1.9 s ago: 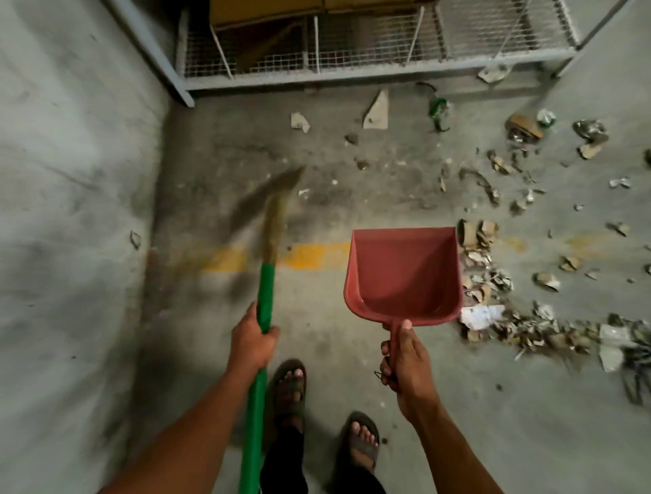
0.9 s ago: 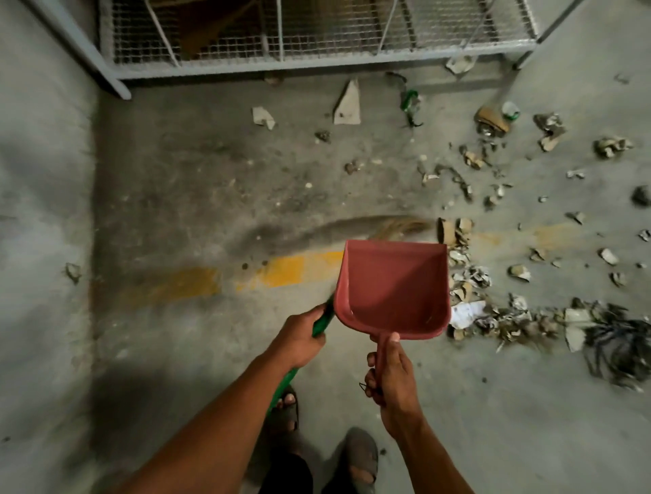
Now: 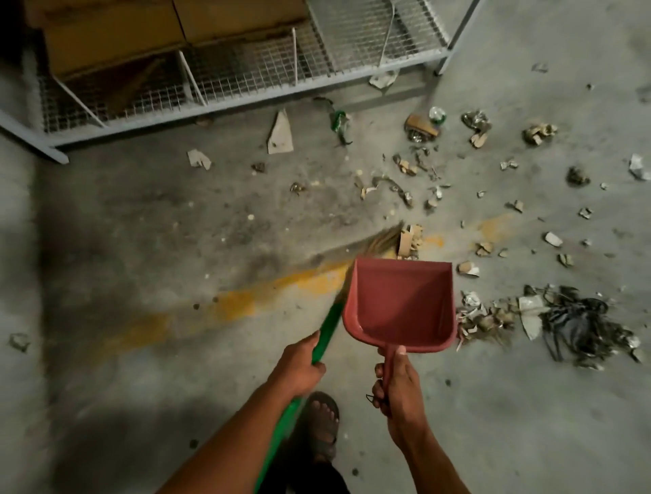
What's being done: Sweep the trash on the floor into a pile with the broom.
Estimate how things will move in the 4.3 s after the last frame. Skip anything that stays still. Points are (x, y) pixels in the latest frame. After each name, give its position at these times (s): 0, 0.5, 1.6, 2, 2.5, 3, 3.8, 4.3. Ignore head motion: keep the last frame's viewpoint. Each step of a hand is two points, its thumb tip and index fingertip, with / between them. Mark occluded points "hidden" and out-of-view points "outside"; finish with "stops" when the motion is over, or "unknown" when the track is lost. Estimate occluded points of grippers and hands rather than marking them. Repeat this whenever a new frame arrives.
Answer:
grass broom with green handle: (335, 311) (238, 262) outside outside (141, 172) (239, 177) (169, 190) (226, 223)
red plastic dustpan: (401, 306) (358, 231) (72, 84) (122, 121) (204, 169) (260, 185) (296, 224) (304, 236)
large whitish cardboard piece: (280, 135) (280, 135) (280, 135) (280, 135) (280, 135) (321, 152) (396, 221) (396, 221)
green shiny wrapper: (340, 122) (340, 122) (340, 122) (340, 122) (340, 122) (283, 103) (438, 200) (438, 200)
left hand: (320, 366)/(318, 327) (225, 337)/(220, 289) outside (14, 215)/(15, 213) (140, 200)/(137, 191) (220, 203)/(227, 192) (156, 233)/(152, 214) (217, 257)/(217, 242)
right hand: (401, 345)/(378, 354) (373, 294)/(342, 313) (62, 133)/(69, 175) (119, 155)/(120, 178) (203, 195)/(196, 208) (255, 212)/(244, 221) (281, 250)/(268, 257) (290, 263)/(276, 267)

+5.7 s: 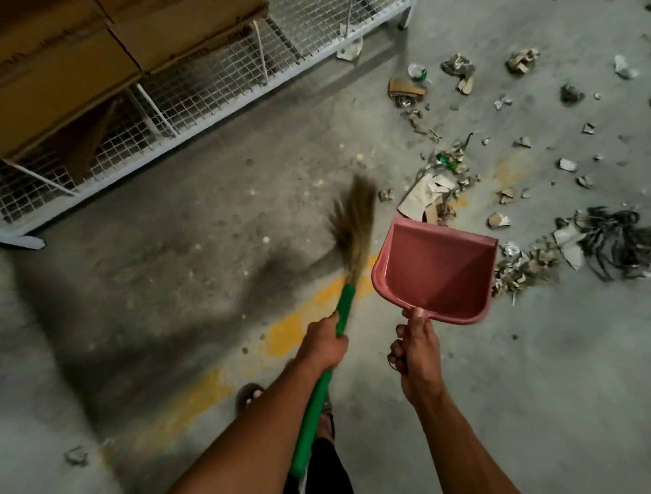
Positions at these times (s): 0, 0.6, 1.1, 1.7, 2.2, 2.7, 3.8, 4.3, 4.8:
grass broom with green handle: (348, 293) (372, 277) (368, 273) (360, 269) (390, 271) (364, 193) (298, 131) (323, 88) (366, 112)
red plastic dustpan: (435, 271) (431, 295) (432, 276) (503, 241) (560, 267) (513, 199) (429, 88) (440, 91) (461, 113)
large whitish cardboard piece: (420, 198) (420, 198) (420, 198) (420, 198) (483, 213) hidden (480, 226) stops
brown cardboard piece: (407, 88) (407, 88) (407, 88) (407, 88) (407, 88) (407, 88) (407, 88) (407, 88) (439, 98)
white paper piece: (350, 46) (350, 46) (350, 46) (350, 46) (350, 46) (350, 46) (350, 46) (350, 46) (455, 97)
left hand: (342, 338)/(335, 311) (370, 304)/(371, 308) (370, 274)/(375, 272) (366, 273)/(357, 268) (391, 281)/(391, 255) (367, 199)/(357, 181) (305, 138)/(288, 128) (329, 98)/(319, 89) (357, 118)/(365, 105)
right hand: (418, 306)/(403, 315) (365, 322)/(381, 308) (406, 300)/(404, 302) (461, 269)/(457, 269) (486, 286)/(489, 286) (462, 227)/(463, 228) (410, 111)/(404, 123) (425, 112)/(419, 120) (446, 131)/(436, 139)

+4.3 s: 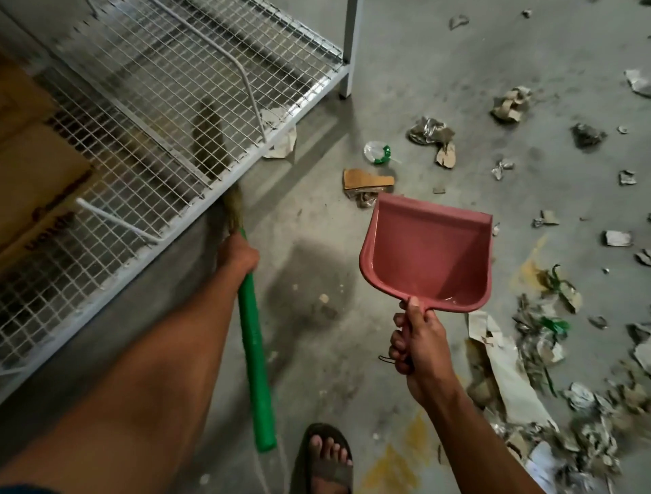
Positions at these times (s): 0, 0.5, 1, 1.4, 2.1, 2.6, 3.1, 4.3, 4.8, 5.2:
grass broom with green handle: (240, 236) (312, 265) (390, 344) (416, 371) (517, 440) (495, 439) (470, 187) (476, 161) (422, 28) (463, 65)
red plastic dustpan: (428, 254) (475, 283) outside outside outside outside outside outside outside outside
brown cardboard piece: (367, 180) (419, 206) (511, 276) outside hidden hidden hidden hidden hidden hidden
white paper piece: (278, 134) (437, 180) (594, 303) outside stops
crumpled shiny tape wad: (429, 131) (433, 131) (593, 316) stops
small tan cardboard scrap: (447, 155) (450, 155) (464, 171) stops
left hand: (252, 251)/(237, 237) (300, 281)/(310, 252) (369, 368)/(386, 328) (416, 389)/(408, 356) (497, 468)/(512, 418) (484, 467)/(487, 416) (471, 228)/(449, 189) (450, 183)/(453, 158) (434, 57)/(413, 50) (462, 84)/(454, 81)
right hand: (411, 297)/(402, 311) (457, 326)/(440, 336) (631, 468)/(589, 473) outside outside outside outside/(640, 356) (638, 226)/(598, 233) (623, 118)/(593, 127) (646, 100)/(615, 112)

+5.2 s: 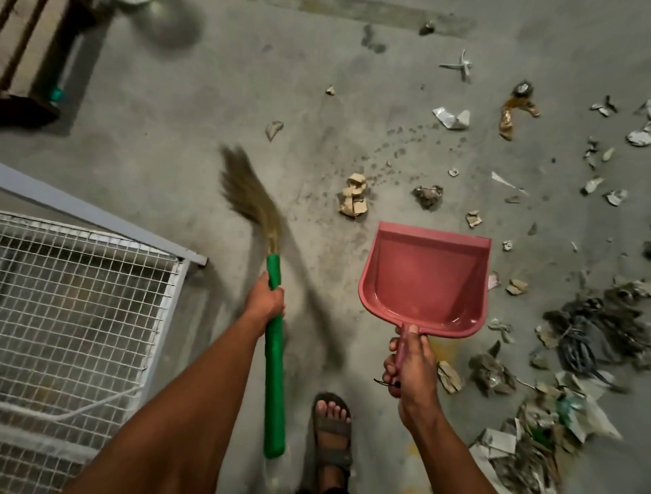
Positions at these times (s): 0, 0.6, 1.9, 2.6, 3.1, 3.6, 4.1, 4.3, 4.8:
grass broom with green handle: (274, 265) (347, 287) (294, 158) (358, 255) (263, 114) (214, 101) (321, 61) (352, 54) (389, 89)
red plastic dustpan: (426, 280) (467, 290) (400, 168) (430, 242) (392, 125) (356, 75) (430, 49) (452, 66) (469, 99)
crumpled tan cardboard wad: (354, 196) (486, 224) (477, 285) stops
dark crumpled wad: (428, 197) (498, 243) (519, 258) stops
folded white paper strip: (452, 118) (452, 118) (452, 118) (452, 118) (452, 118) (452, 118) (456, 111) (457, 108) (462, 100)
knotted white plastic strap: (461, 66) (461, 66) (461, 66) (461, 66) (461, 66) (461, 66) (461, 66) (461, 66) (508, 103)
left hand: (279, 290)/(274, 278) (316, 315)/(326, 289) (283, 182)/(284, 161) (320, 270)/(342, 250) (256, 164)/(246, 133) (230, 121)/(226, 117) (319, 87)/(311, 72) (344, 77)/(340, 63) (359, 97)/(373, 87)
right hand: (410, 325)/(395, 334) (448, 331)/(428, 347) (385, 203)/(370, 208) (412, 279)/(395, 281) (374, 170)/(360, 177) (347, 112)/(335, 121) (415, 82)/(403, 88) (436, 98)/(424, 103) (445, 128)/(431, 133)

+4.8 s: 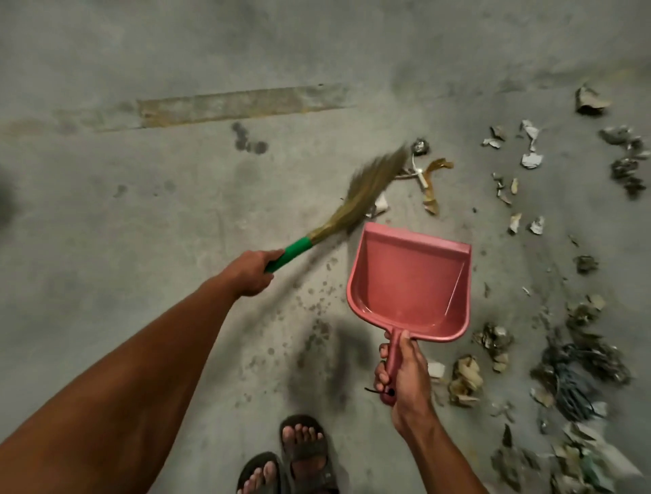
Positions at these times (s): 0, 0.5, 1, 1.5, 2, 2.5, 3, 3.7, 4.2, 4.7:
grass broom with green handle: (301, 245) (273, 255) (332, 324) (416, 389) (429, 457) (490, 459) outside outside outside (483, 391)
red plastic dustpan: (411, 282) (432, 344) (510, 390) outside outside outside outside outside outside outside
crumpled tan cardboard wad: (465, 380) (465, 380) (465, 380) (465, 380) (465, 380) (494, 427) (498, 428) hidden hidden (505, 440)
dark crumpled wad: (493, 337) (493, 337) (518, 355) (554, 382) (607, 418) hidden hidden hidden hidden hidden
folded white paper strip: (378, 206) (417, 269) (417, 269) (530, 380) (571, 407) (592, 420) (525, 395) stops
knotted white plastic strap: (416, 174) (488, 229) stops
left hand: (271, 273)/(281, 248) (237, 304)/(247, 268) (304, 361)/(311, 330) (370, 427)/(385, 395) outside/(412, 460) outside/(463, 471) outside outside outside (482, 406)/(488, 375)
right hand: (400, 331)/(386, 338) (412, 399)/(394, 403) (483, 432)/(462, 436) outside outside outside outside outside outside (602, 470)/(592, 477)

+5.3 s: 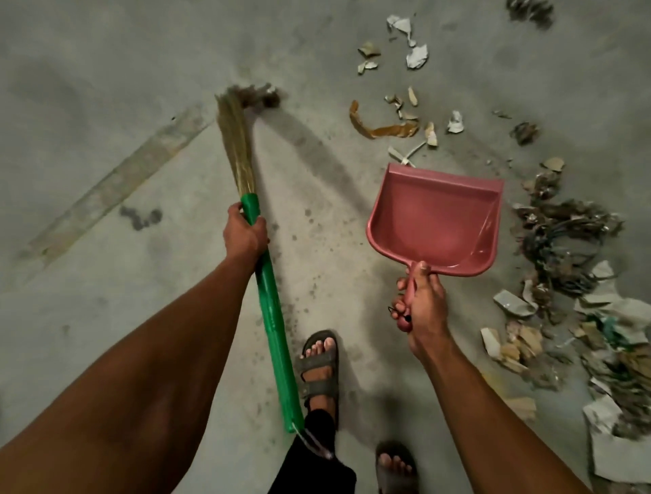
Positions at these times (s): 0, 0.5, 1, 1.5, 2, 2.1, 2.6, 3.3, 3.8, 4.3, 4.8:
grass broom with green handle: (250, 204) (287, 215) (262, 135) (294, 158) (321, 201) (327, 199) (415, 291) (350, 133) (336, 55) (379, 124) (386, 128)
red plastic dustpan: (436, 220) (435, 210) (419, 155) (426, 163) (493, 213) (505, 221) (564, 271) (493, 135) (486, 75) (528, 106) (592, 172)
brown tape strip: (378, 129) (381, 129) (526, 231) (526, 231) (526, 231) (526, 231) (526, 231) (526, 231) (526, 231) (526, 231) hidden
crumpled foil ball: (269, 96) (296, 49) (316, 5) (345, 40) (380, 43) (380, 43) (380, 43) (380, 43) (380, 43) (459, 126) hidden
crumpled white paper scrap: (417, 57) (417, 57) (417, 57) (417, 57) (417, 57) (417, 57) (417, 57) (417, 57) (417, 57) (471, 116) hidden
twisted white paper scrap: (401, 25) (401, 25) (401, 25) (401, 25) (401, 25) (401, 25) (401, 25) (401, 25) (401, 25) (482, 87) hidden
left hand: (259, 217)/(242, 206) (281, 231)/(281, 209) (264, 153)/(254, 131) (285, 173)/(289, 154) (310, 218)/(318, 192) (319, 217)/(321, 191) (399, 305)/(412, 281) (343, 157)/(342, 126) (337, 76)/(330, 66) (363, 132)/(376, 116) (368, 140)/(382, 121)
right hand: (421, 261)/(407, 270) (416, 244)/(403, 255) (404, 197)/(389, 207) (412, 201)/(398, 211) (468, 251)/(453, 255) (479, 259)/(463, 263) (532, 309)/(510, 311) (484, 185)/(456, 197) (479, 118)/(456, 131) (516, 146)/(490, 153) (554, 212)/(519, 210)

